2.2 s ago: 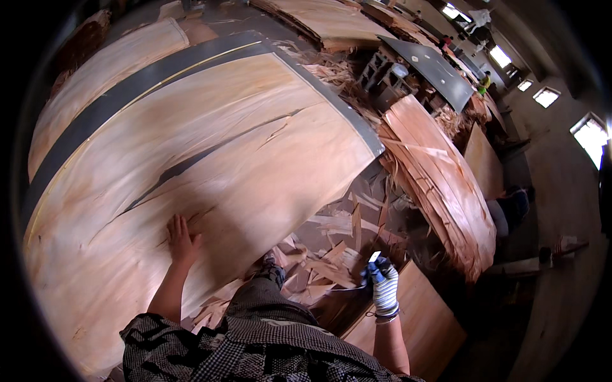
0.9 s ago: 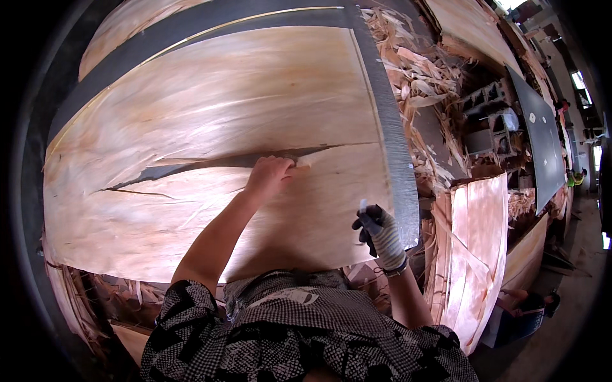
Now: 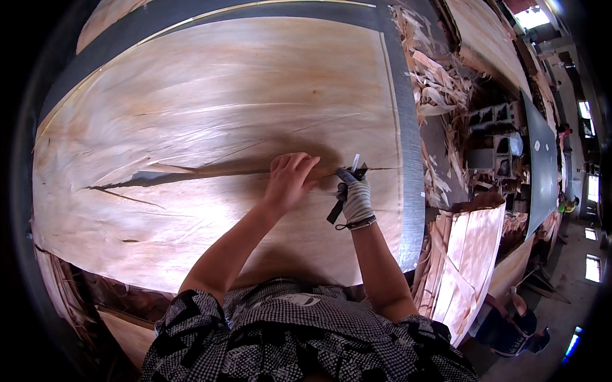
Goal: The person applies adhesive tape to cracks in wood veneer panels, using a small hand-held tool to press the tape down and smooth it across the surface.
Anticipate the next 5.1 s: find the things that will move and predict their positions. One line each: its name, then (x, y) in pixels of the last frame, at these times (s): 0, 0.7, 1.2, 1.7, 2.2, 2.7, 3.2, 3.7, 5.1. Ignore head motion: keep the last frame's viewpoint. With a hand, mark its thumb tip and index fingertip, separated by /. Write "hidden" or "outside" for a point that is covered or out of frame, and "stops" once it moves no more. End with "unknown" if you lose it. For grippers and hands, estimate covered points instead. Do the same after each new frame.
small dark hand tool: (338, 206) (391, 218) (422, 233) (350, 178) (370, 193) (338, 176) (346, 186) (365, 191) (308, 196)
left hand: (310, 182)/(314, 164) (311, 204)/(315, 177) (332, 199)/(337, 173) (322, 200)/(325, 174) (322, 200)/(331, 181) (322, 200)/(325, 179) (322, 195)/(327, 169) (331, 204)/(343, 185) (286, 217)/(288, 196)
right hand: (337, 169)/(345, 171) (409, 186)/(405, 187) (419, 223)/(418, 219) (340, 165)/(341, 165) (361, 171)/(359, 172) (328, 172)/(329, 175) (337, 184)/(342, 182) (364, 190)/(370, 190) (294, 189)/(299, 190)

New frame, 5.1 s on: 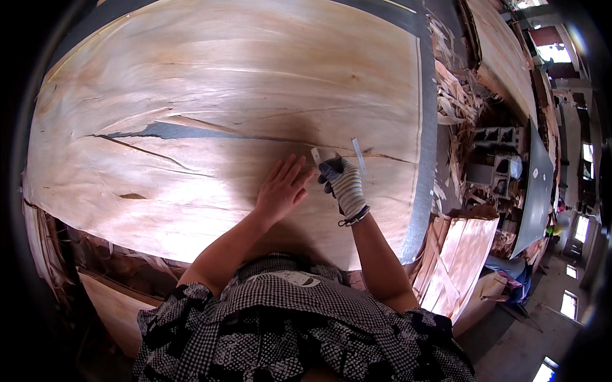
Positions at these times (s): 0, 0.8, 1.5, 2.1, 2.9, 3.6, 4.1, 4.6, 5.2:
large cracked wood veneer sheet: (234, 124) (234, 124) (234, 124) (218, 119) (195, 120) (203, 120) (198, 121) (185, 123) (185, 123)
small dark hand tool: (332, 174) (328, 189) (317, 256) (304, 282) (289, 256) (270, 179) (269, 180) (259, 156) (255, 141)
left hand: (305, 192)/(312, 171) (313, 200)/(325, 182) (192, 225)/(169, 210) (125, 223)/(125, 226) (112, 235)/(103, 238) (216, 140)/(219, 119) (191, 150)/(187, 129) (174, 148)/(169, 129) (218, 166)/(226, 145)
right hand: (320, 165)/(324, 167) (325, 186)/(332, 185) (312, 256)/(311, 252) (300, 269)/(303, 265) (277, 243)/(280, 238) (262, 159)/(262, 157) (265, 163)/(264, 161) (253, 146)/(256, 145) (247, 124)/(249, 129)

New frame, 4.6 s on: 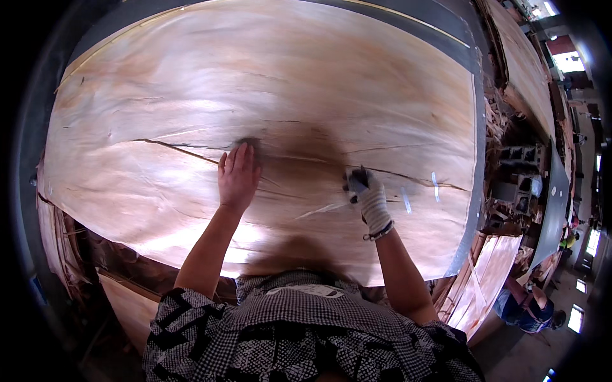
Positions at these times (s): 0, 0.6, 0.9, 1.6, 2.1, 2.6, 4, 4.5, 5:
small dark hand tool: (353, 184) (347, 169) (339, 165) (362, 254) (323, 252) (280, 237) (73, 241) (184, 177) (330, 271)
left hand: (257, 168)/(251, 147) (307, 191)/(319, 170) (318, 186)/(325, 159) (257, 181)/(253, 154) (234, 173)/(220, 149) (140, 134)/(133, 115) (36, 217)/(42, 210) (53, 173)/(64, 178) (241, 151)/(247, 137)
right hand: (348, 174)/(348, 173) (340, 152)/(340, 156) (332, 159)/(339, 158) (360, 251)/(358, 247) (324, 256)/(317, 248) (273, 235)/(270, 227) (64, 240)/(66, 235) (188, 181)/(194, 175) (330, 243)/(330, 242)

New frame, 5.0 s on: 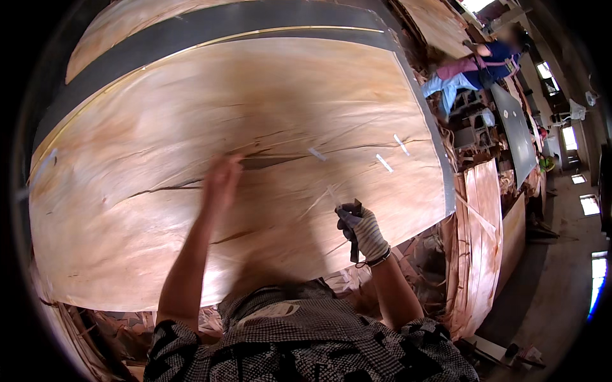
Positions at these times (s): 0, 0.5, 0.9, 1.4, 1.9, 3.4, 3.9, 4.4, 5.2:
small dark hand tool: (352, 234) (383, 179) (366, 166) (364, 168) (370, 190) (277, 149) (280, 157) (307, 147) (289, 169)
left hand: (238, 168)/(238, 157) (343, 158)/(344, 137) (342, 156)/(352, 145) (347, 161)/(353, 153) (280, 178)/(278, 154) (260, 185)/(258, 166) (254, 167)/(251, 148) (273, 179)/(274, 158) (274, 189)/(276, 169)
right hand: (340, 210)/(339, 212) (374, 152)/(374, 154) (357, 161)/(357, 164) (361, 166)/(363, 167) (358, 170)/(358, 173) (264, 151)/(269, 147) (270, 158)/(280, 149) (303, 146)/(307, 144) (279, 168)/(285, 167)

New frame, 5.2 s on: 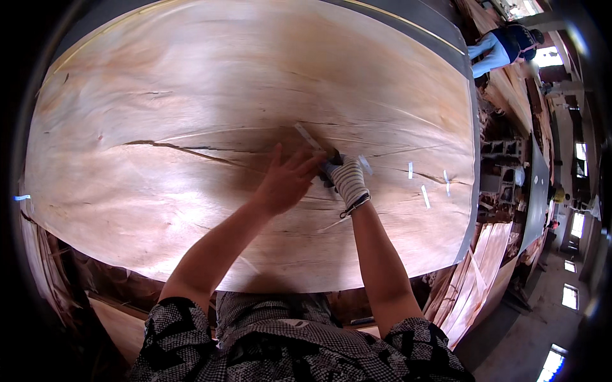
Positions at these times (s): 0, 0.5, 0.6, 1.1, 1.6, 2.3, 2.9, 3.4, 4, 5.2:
small dark hand tool: (331, 166) (357, 172) (340, 177) (288, 154) (331, 225) (234, 220) hidden (153, 162) (274, 235) (260, 161)
left hand: (309, 185)/(321, 165) (291, 174)/(302, 155) (268, 176)/(274, 154) (267, 173)/(267, 146) (221, 176)/(220, 153) (121, 163)/(116, 150) unknown
right hand: (321, 162)/(326, 161) (348, 168)/(349, 166) (329, 171)/(331, 170) (277, 150)/(291, 145) (317, 222)/(323, 221) (226, 218)/(225, 210) unknown

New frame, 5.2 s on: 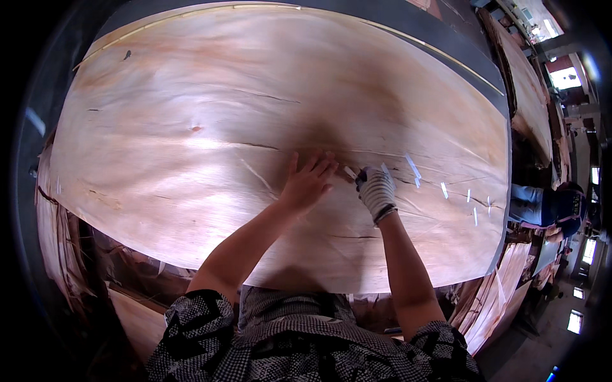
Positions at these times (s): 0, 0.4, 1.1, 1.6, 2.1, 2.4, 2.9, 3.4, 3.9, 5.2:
small dark hand tool: (362, 180) (293, 162) (378, 177) (393, 195) (388, 279) (348, 284) (270, 281) (203, 288) (132, 274) (57, 197)
left hand: (324, 185)/(331, 162) (265, 163)/(262, 137) (329, 168)/(337, 148) (352, 180)/(356, 159) (212, 220)/(192, 201) (220, 237)/(200, 217) (233, 340)/(235, 342) (211, 329)/(214, 327) (149, 314)/(151, 313) (64, 252)/(66, 251)
right hand: (357, 176)/(361, 176) (282, 157)/(285, 160) (369, 165)/(371, 170) (391, 194)/(393, 198) (383, 270)/(387, 272) (341, 275)/(342, 275) (264, 284)/(264, 279) (197, 288)/(200, 281) (131, 279)/(132, 273) (56, 198)/(58, 195)

